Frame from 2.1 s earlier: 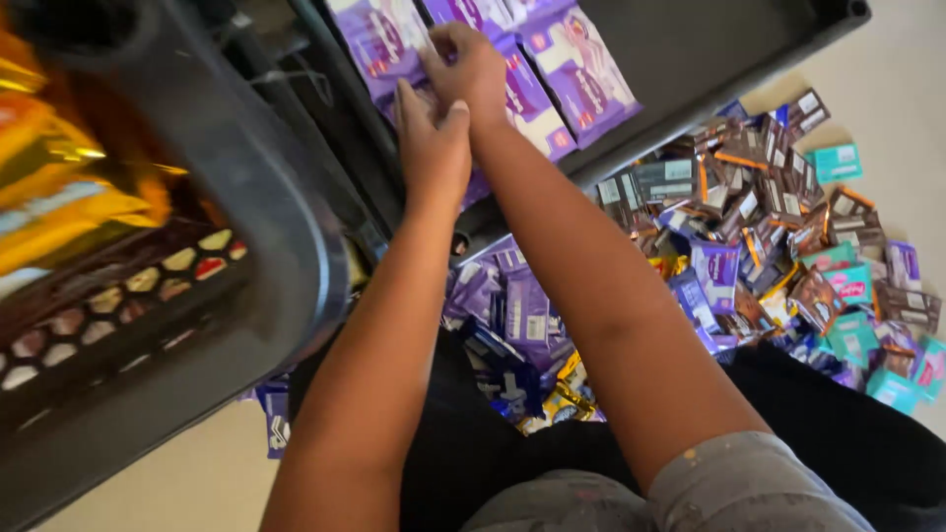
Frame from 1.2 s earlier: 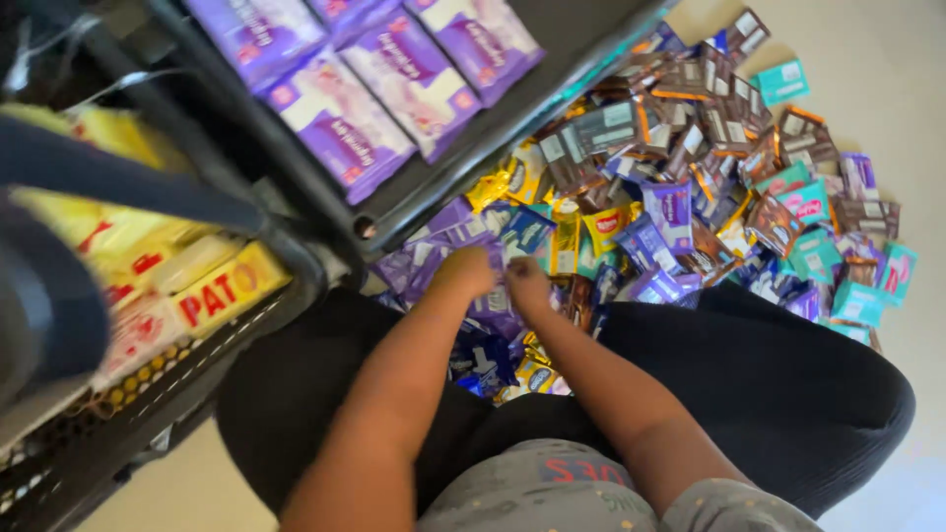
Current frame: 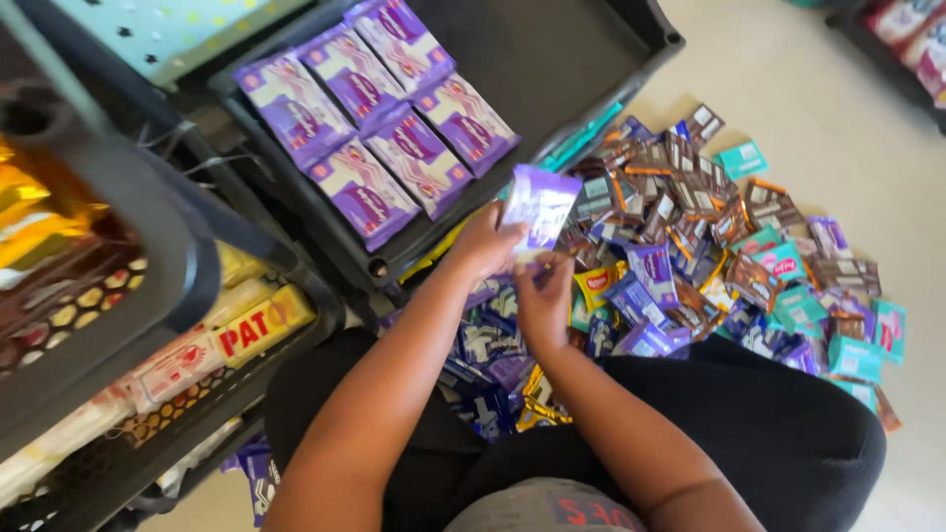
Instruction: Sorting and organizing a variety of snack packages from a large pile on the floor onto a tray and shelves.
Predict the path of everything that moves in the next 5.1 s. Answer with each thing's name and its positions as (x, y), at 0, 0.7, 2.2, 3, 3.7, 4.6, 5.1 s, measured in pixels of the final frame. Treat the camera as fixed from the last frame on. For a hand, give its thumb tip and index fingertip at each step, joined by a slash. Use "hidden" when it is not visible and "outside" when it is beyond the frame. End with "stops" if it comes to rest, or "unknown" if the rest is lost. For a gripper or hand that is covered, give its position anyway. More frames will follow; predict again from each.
purple Goguma Lava wafer pack: (540, 210) (371, 96) (339, 89) stops
purple Goguma Lava wafer pack: hidden hidden hidden (487, 300) (511, 294) (480, 178) (414, 56)
left hand: (526, 229)/(526, 214) (363, 155)/(324, 122) (375, 156)/(344, 122) (475, 299)/(483, 282) (471, 292)/(479, 285) (493, 196)/(478, 180) (396, 162)/(378, 146)
right hand: (519, 268)/(537, 261) (410, 113)/(417, 90) (360, 112)/(378, 87) (486, 296)/(488, 298) (529, 306)/(525, 306) (526, 213)/(536, 189) (456, 75)/(466, 61)

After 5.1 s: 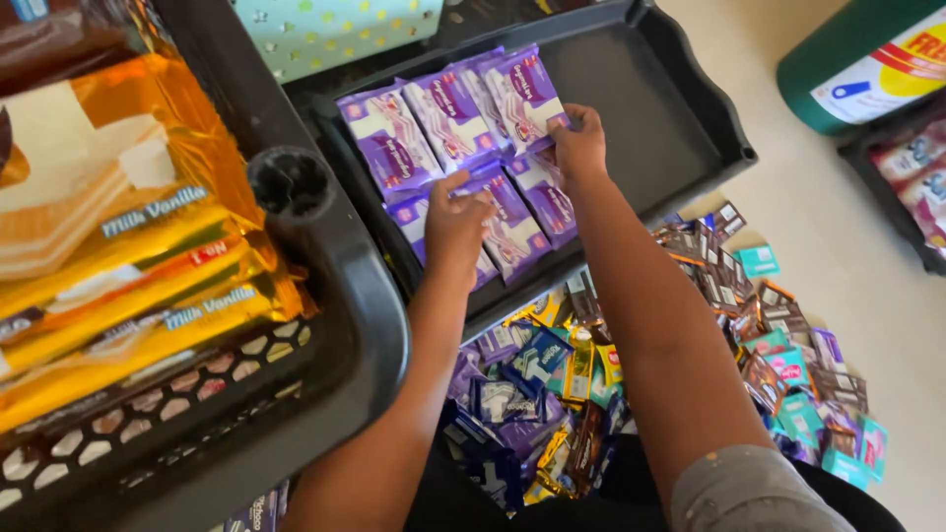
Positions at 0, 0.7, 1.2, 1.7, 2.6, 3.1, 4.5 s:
purple Goguma Lava wafer pack: (525, 99) (477, 76) (546, 111) stops
purple Goguma Lava wafer pack: hidden hidden hidden (485, 334) (506, 352) (518, 361) (603, 309)
left hand: (486, 198)/(468, 176) (522, 231)/(520, 212) (561, 331)/(573, 312) (461, 350)/(437, 337) (496, 338)/(475, 320) (516, 364)/(497, 327) (573, 311)/(558, 279)
right hand: (549, 120)/(561, 108) (510, 100)/(529, 82) (604, 286)/(601, 284) (510, 336)/(515, 329) (490, 332)/(496, 319) (524, 380)/(538, 382) (623, 330)/(626, 301)

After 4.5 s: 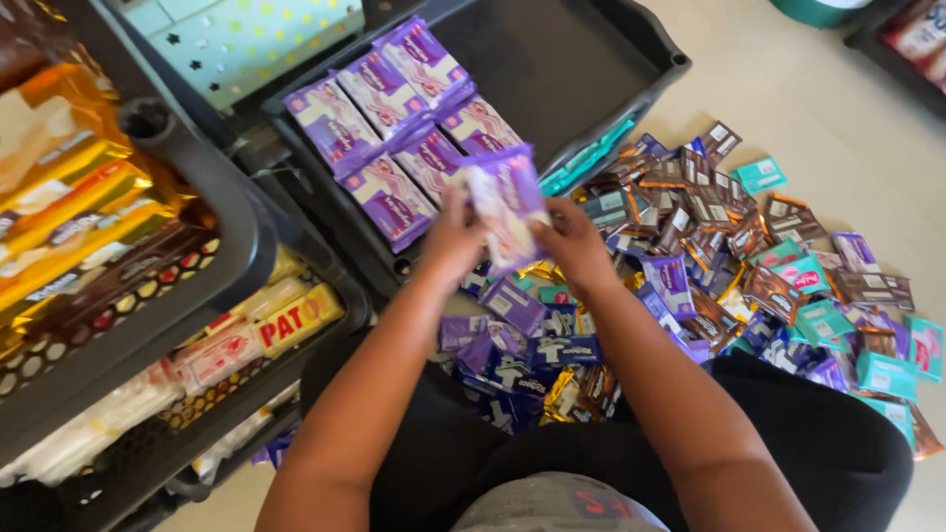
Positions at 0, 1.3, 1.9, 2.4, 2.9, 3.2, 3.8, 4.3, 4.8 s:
purple Goguma Lava wafer pack: (506, 207) (378, 190) stops
purple Goguma Lava wafer pack: hidden hidden (478, 327) (484, 327) (544, 245) (559, 185) (428, 151) (417, 150) (425, 168)
left hand: (491, 219)/(476, 197) (441, 227)/(441, 226) (478, 298)/(477, 285) (479, 304)/(475, 292) (533, 266)/(529, 238) (563, 199)/(546, 182) (399, 150)/(370, 130) (451, 174)/(433, 149) (519, 209)/(518, 171)
right hand: (534, 225)/(539, 204) (444, 233)/(439, 202) (483, 316)/(487, 312) (497, 327)/(499, 324) (551, 237)/(558, 241) (574, 214)/(589, 193) (448, 154)/(450, 128) (446, 151)/(447, 135) (528, 185)/(528, 175)

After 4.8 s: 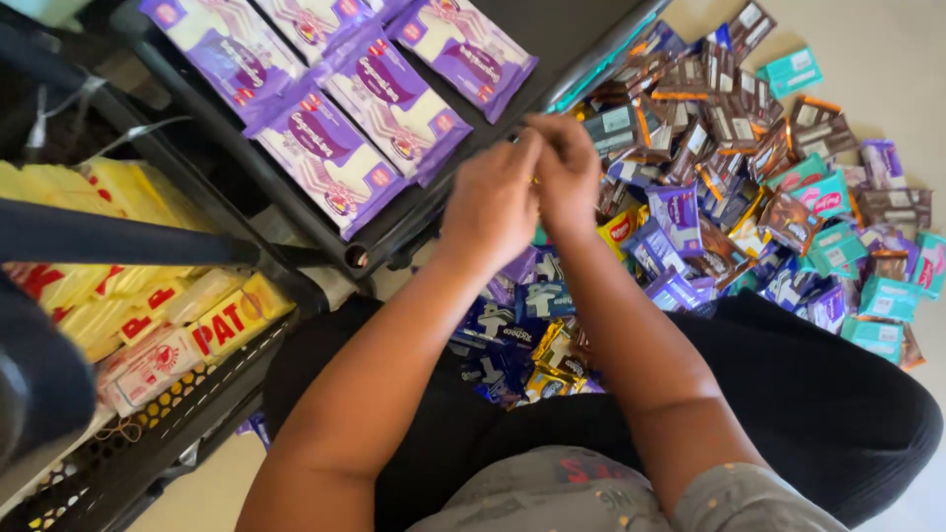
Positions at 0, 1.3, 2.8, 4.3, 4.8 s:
purple Goguma Lava wafer pack: hidden (565, 196) (435, 49) (426, 50) (446, 67)
left hand: (521, 186)/(525, 131) (564, 202)/(558, 203) (475, 167)/(440, 112) (474, 170)/(435, 113) (529, 212)/(526, 194)
right hand: (532, 140)/(534, 124) (536, 272)/(555, 218) (450, 69)/(456, 3) (438, 87)/(451, 23) (492, 179)/(502, 138)

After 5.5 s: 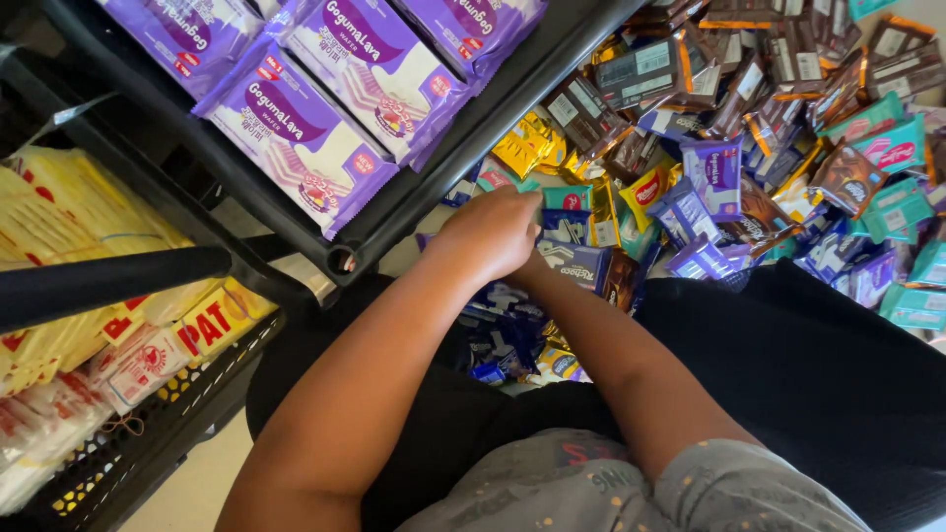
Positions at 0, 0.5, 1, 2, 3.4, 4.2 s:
purple Goguma Lava wafer pack: hidden (575, 234) (519, 130) outside stops
purple Goguma Lava wafer pack: hidden hidden (462, 293) (462, 293) hidden (359, 80)
left hand: (532, 232)/(527, 213) (547, 245)/(551, 205) (504, 142)/(546, 116) (448, 135)/(409, 80) (510, 213)/(500, 195) (333, 25)/(316, 23)
right hand: (489, 230)/(483, 220) (587, 236)/(591, 211) (551, 206)/(567, 129) (447, 69)/outside (472, 224)/(476, 211) (394, 153)/(412, 60)

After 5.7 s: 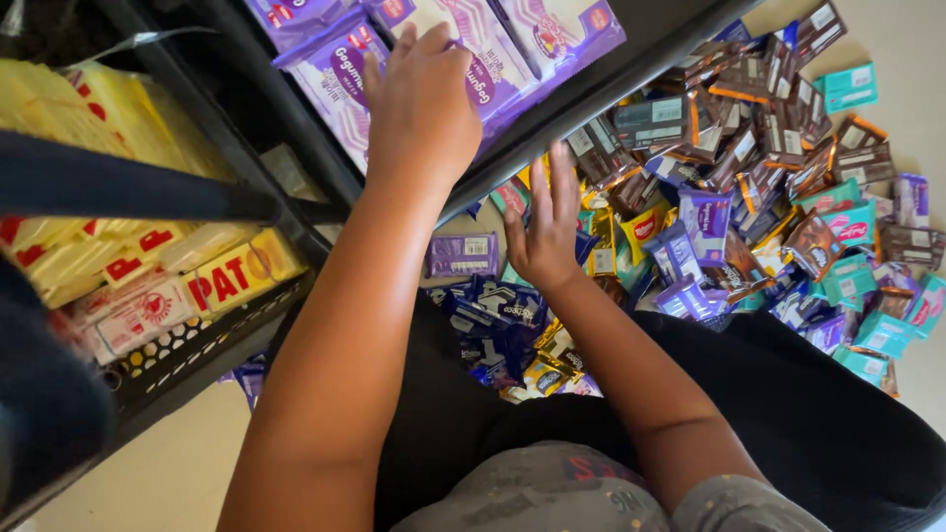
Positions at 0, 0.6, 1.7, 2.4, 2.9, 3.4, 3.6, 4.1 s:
purple Goguma Lava wafer pack: (470, 59) (455, 42) (455, 42) (455, 42) (455, 42) (455, 42) hidden hidden
purple Goguma Lava wafer pack: (461, 254) (468, 257) (588, 188) outside outside (319, 9) hidden hidden
left hand: (454, 91)/(463, 59) (471, 92)/(466, 47) (712, 85)/(710, 62) (528, 124)/(523, 108) (516, 151)/(495, 105) (650, 260)/(652, 206) (726, 329)/(744, 291) (667, 470)/(682, 436)
right hand: (511, 203)/(532, 159) (482, 256)/(487, 229) (667, 224)/(618, 169) outside outside (373, 128)/outside (424, 133)/(405, 41) (426, 178)/(420, 143)

